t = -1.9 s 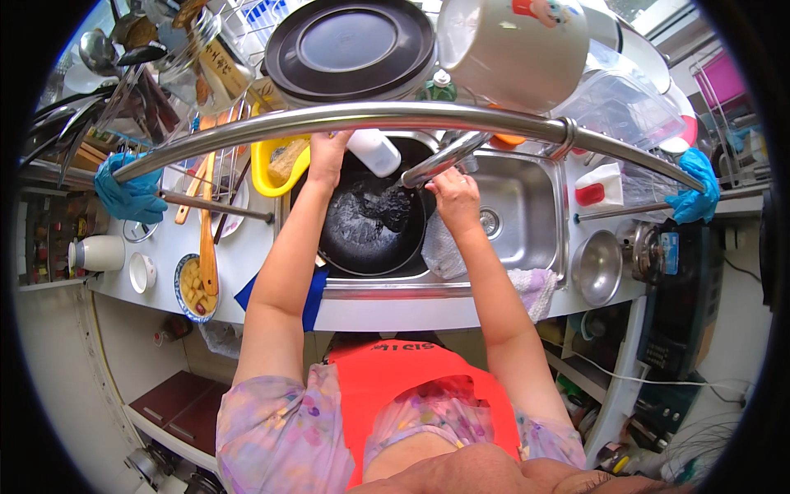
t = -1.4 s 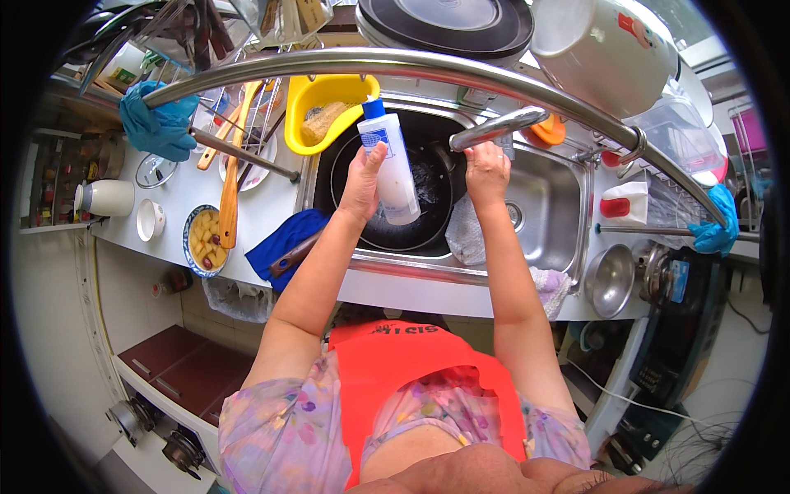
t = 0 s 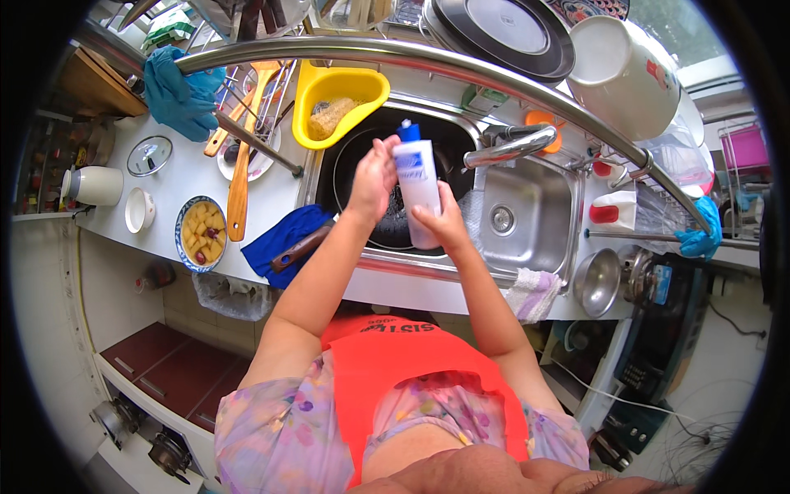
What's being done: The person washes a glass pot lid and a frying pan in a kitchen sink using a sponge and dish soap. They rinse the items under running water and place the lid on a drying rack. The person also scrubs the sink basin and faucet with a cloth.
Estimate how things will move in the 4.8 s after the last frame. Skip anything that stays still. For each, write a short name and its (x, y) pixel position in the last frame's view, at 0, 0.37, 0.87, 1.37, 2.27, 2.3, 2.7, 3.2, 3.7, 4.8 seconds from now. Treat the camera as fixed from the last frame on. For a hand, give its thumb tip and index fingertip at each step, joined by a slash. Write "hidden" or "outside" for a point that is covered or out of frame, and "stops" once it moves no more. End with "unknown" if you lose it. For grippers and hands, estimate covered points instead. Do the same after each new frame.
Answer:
white dish soap bottle with blue cap: (418, 185) (432, 217) (429, 216) (425, 171) (408, 184) (409, 186) (414, 184) (398, 164) stops
gray dishcloth: (473, 216) (473, 216) (473, 216) (473, 216) (464, 225) (469, 225) (426, 171) (403, 186) (404, 191) (411, 189)
left hand: (375, 141)/(402, 139) (383, 145)/(412, 150) (378, 151)/(403, 152) (426, 160)/(403, 135) (388, 172)/(418, 178) (390, 173)/(419, 179) (407, 177)/(422, 172) (383, 165)/(400, 161) (380, 165)/(402, 163) (387, 168)/(419, 166)
right hand: (415, 208)/(426, 183) (444, 248)/(456, 215) (447, 246)/(455, 212) (438, 184)/(433, 166) (471, 232)/(479, 220) (474, 234)/(481, 224) (416, 183)/(425, 161) (399, 207)/(399, 181) (404, 201)/(401, 178) (413, 179)/(413, 149)

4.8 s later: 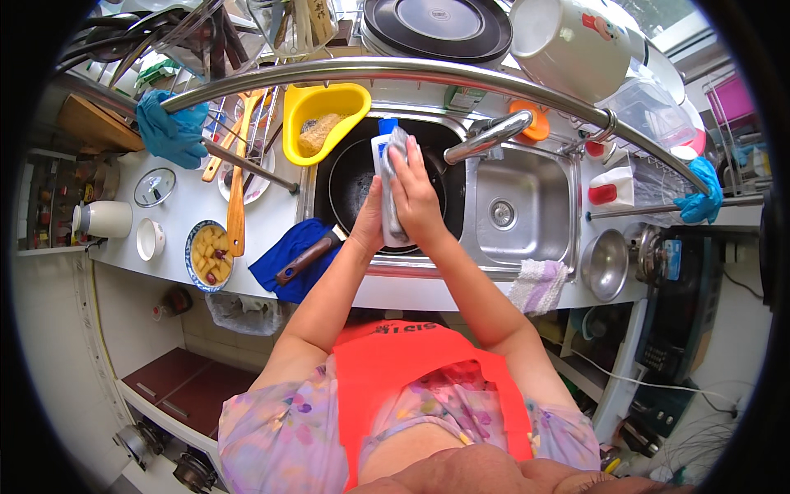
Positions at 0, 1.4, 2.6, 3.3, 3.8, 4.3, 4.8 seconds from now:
white dish soap bottle with blue cap: (383, 173) (379, 167) (387, 178) (411, 172) (422, 168) (416, 147) (421, 147)
gray dishcloth: (394, 191) (364, 220) (463, 225) (469, 213) stops
left hand: (373, 175)/(406, 170) (369, 170)/(388, 167) (364, 167)/(402, 173) (421, 174)/(416, 161) (431, 164)/(424, 156) (406, 151)/(409, 148) (419, 162)/(403, 152)
right hand: (398, 183)/(395, 154) (398, 220)/(401, 189) (466, 248)/(462, 231) (450, 177)/(460, 154) (453, 189)/(469, 168) (435, 145)/(416, 149) (425, 152)/(413, 156)

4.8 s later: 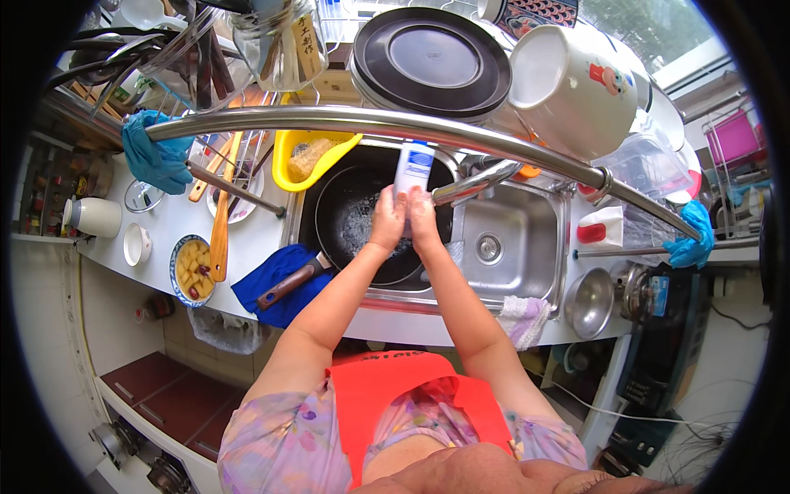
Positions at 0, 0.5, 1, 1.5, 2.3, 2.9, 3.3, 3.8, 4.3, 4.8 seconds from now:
white dish soap bottle with blue cap: (412, 180) (429, 188) (416, 195) (406, 190) (419, 201) (423, 211) (417, 205) (425, 212) (415, 213) (397, 192)
left hand: (408, 196)/(394, 184) (421, 192)/(415, 179) (409, 188)/(412, 179) (406, 195)/(405, 193) (421, 198)/(412, 187) (434, 206)/(412, 192) (421, 205)/(405, 173) (435, 224)/(414, 191) (425, 225)/(403, 197) (410, 206)/(388, 178)
right hand: (415, 186)/(404, 189) (433, 194)/(429, 187) (437, 181)/(414, 186) (423, 185)/(410, 186) (440, 190)/(425, 191) (443, 198)/(426, 193) (432, 188)/(419, 185) (445, 202)/(431, 193) (438, 202)/(421, 194) (420, 207)/(418, 198)

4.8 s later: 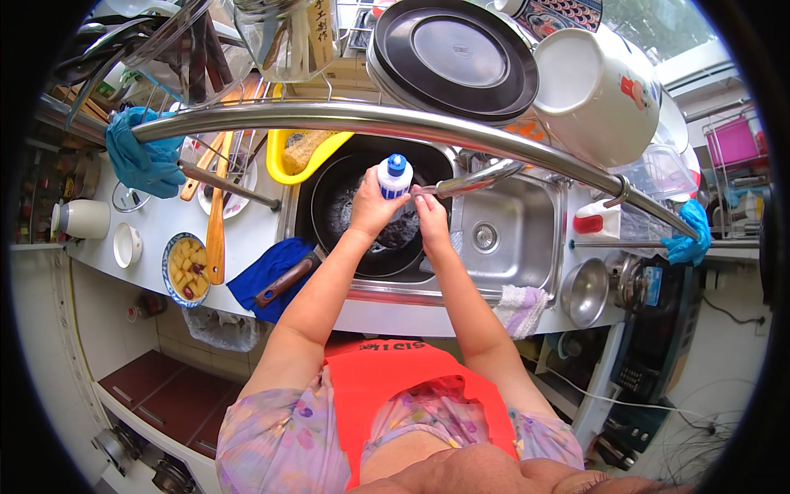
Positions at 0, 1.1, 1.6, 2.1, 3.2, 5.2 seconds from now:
white dish soap bottle with blue cap: (394, 182) (381, 189) hidden hidden (418, 126) (418, 126)
black frying pan with brown handle: (369, 214) (369, 214) (369, 214) (369, 214) (373, 217) (383, 198)
left hand: (408, 196)/(385, 168) (385, 199)/(370, 161) (412, 102)/(405, 92) (378, 194)/(378, 198) (303, 288)/(285, 273) (312, 293)/(299, 283)
right hand: (417, 196)/(414, 187) (360, 222)/(382, 187) (413, 255)/(420, 236) (443, 236)/(447, 227) (438, 257)/(445, 238) (439, 261)/(448, 242)

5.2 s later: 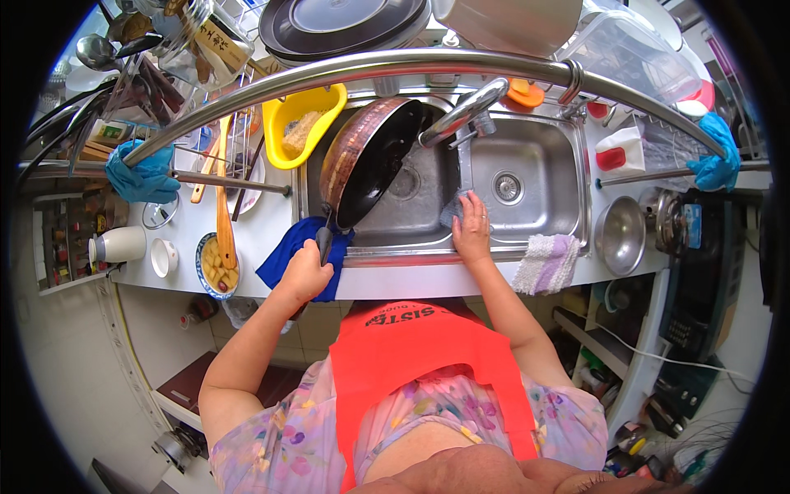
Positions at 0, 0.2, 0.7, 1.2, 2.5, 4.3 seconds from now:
black frying pan with brown handle: (373, 162) (377, 166) (377, 172) (368, 196) (368, 223) (351, 185)
chrome faucet handle: (479, 128) (479, 128) (479, 128) (479, 128) (460, 109) (470, 118)
left hand: (328, 265)/(316, 258) (334, 268)/(323, 262) (335, 274)/(324, 270) (327, 309)/(324, 300) (384, 341)/(377, 332) (351, 309)/(334, 305)
right hand: (458, 218)/(464, 198) (458, 218)/(463, 198) (460, 216)/(465, 198) (470, 213)/(474, 202) (442, 114)/(453, 113) (472, 231)/(476, 215)

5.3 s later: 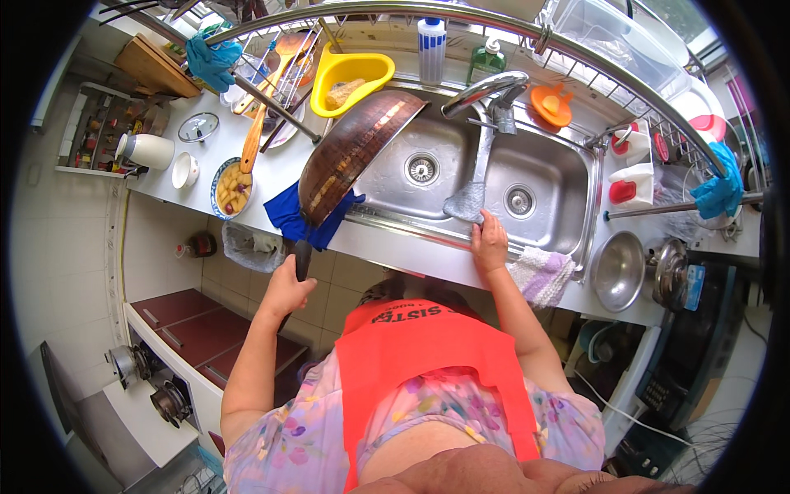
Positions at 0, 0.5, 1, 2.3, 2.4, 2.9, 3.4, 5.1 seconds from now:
black frying pan with brown handle: (358, 153) (352, 149) (357, 153) (257, 307) (232, 341) (229, 445) (211, 458) (212, 445)
left hand: (314, 280)/(303, 269) (316, 276)/(302, 273) (318, 276)/(303, 273) (306, 396)/(302, 390) (296, 419)/(294, 413) (287, 469)/(285, 465) (234, 458)/(239, 460) (310, 418)/(307, 417)
right hand: (476, 227)/(483, 212) (476, 228)/(482, 213) (477, 227)/(483, 212) (451, 222)/(452, 208) (418, 234)/(418, 222) (340, 269)/(337, 261) (345, 293)/(343, 289) (350, 305)/(349, 300)

